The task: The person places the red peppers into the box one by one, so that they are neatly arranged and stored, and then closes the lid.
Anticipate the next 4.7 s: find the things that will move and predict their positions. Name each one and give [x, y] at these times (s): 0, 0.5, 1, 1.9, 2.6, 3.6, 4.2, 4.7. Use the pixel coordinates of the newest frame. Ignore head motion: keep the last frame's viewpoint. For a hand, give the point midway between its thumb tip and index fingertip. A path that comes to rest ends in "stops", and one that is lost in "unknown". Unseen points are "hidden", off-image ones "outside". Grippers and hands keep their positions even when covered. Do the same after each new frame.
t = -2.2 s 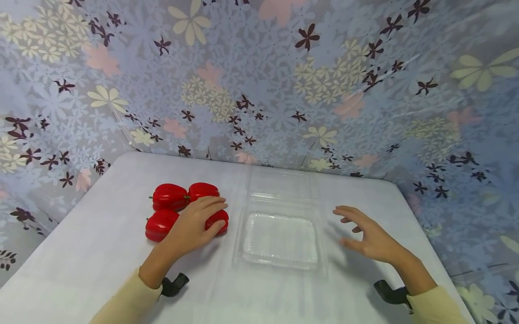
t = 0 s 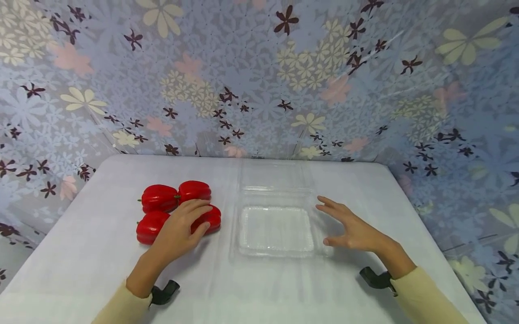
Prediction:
left hand: [218, 218] [214, 213] [208, 212] [214, 217] [218, 217] [218, 217] [218, 217] [218, 212]

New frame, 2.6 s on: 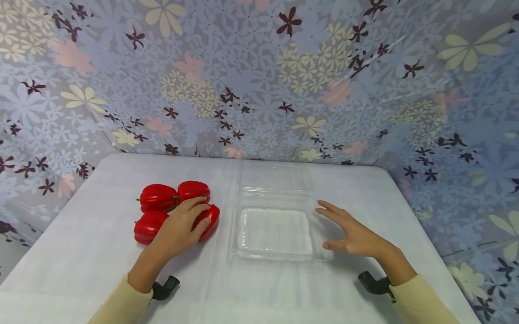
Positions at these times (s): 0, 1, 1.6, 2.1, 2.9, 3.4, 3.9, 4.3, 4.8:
red bell pepper: [204, 222] [204, 218] [204, 218] [205, 215] [213, 200] [232, 196] [256, 206] [266, 212] [279, 221]
left hand: [217, 218] [217, 218] [217, 218] [217, 213] [225, 197] [244, 194] [267, 205] [277, 211] [290, 218]

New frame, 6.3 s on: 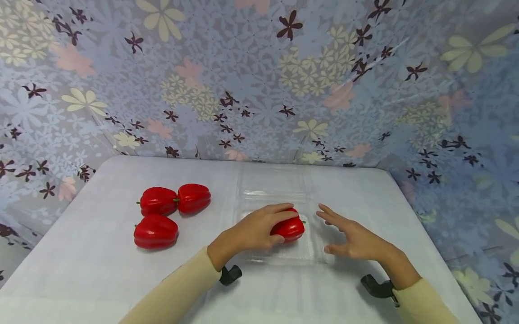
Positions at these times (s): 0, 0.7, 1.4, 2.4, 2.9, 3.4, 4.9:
red bell pepper: [287, 227] [291, 224] [292, 221] stops
left hand: [297, 226] [301, 225] [302, 221] [306, 222] [306, 221] [297, 218] [183, 238]

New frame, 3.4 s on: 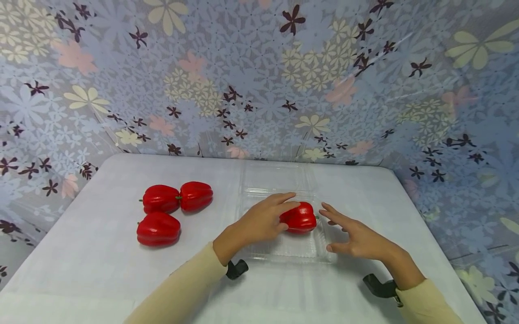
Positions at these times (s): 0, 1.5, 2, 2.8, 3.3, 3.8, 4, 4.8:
left hand: [300, 214] [186, 234] [183, 239] [169, 228] [172, 234] [170, 231] [171, 234] [177, 237]

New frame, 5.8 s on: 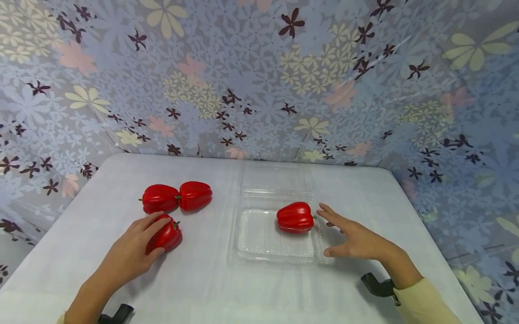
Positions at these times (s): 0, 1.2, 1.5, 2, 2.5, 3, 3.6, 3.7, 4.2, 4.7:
red bell pepper: [162, 236] [166, 232] [169, 228] [172, 221] [200, 213] [232, 216] [247, 209] [248, 209] [262, 224] [272, 232]
left hand: [175, 237] [180, 232] [182, 230] [184, 223] [211, 218] [243, 221] [257, 212] [259, 212] [272, 226] [281, 231]

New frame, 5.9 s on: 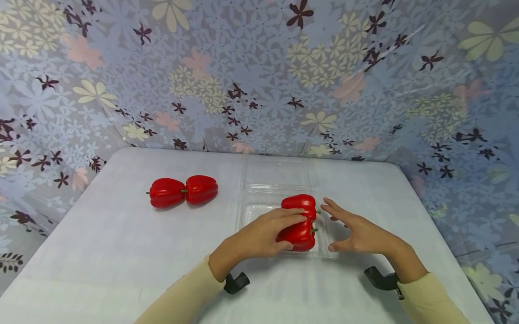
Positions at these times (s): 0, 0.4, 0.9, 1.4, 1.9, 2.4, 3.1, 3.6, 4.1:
left hand: [306, 232] [306, 232] [305, 234] [308, 235] [307, 233] [275, 220] [201, 198] [194, 198] [180, 194]

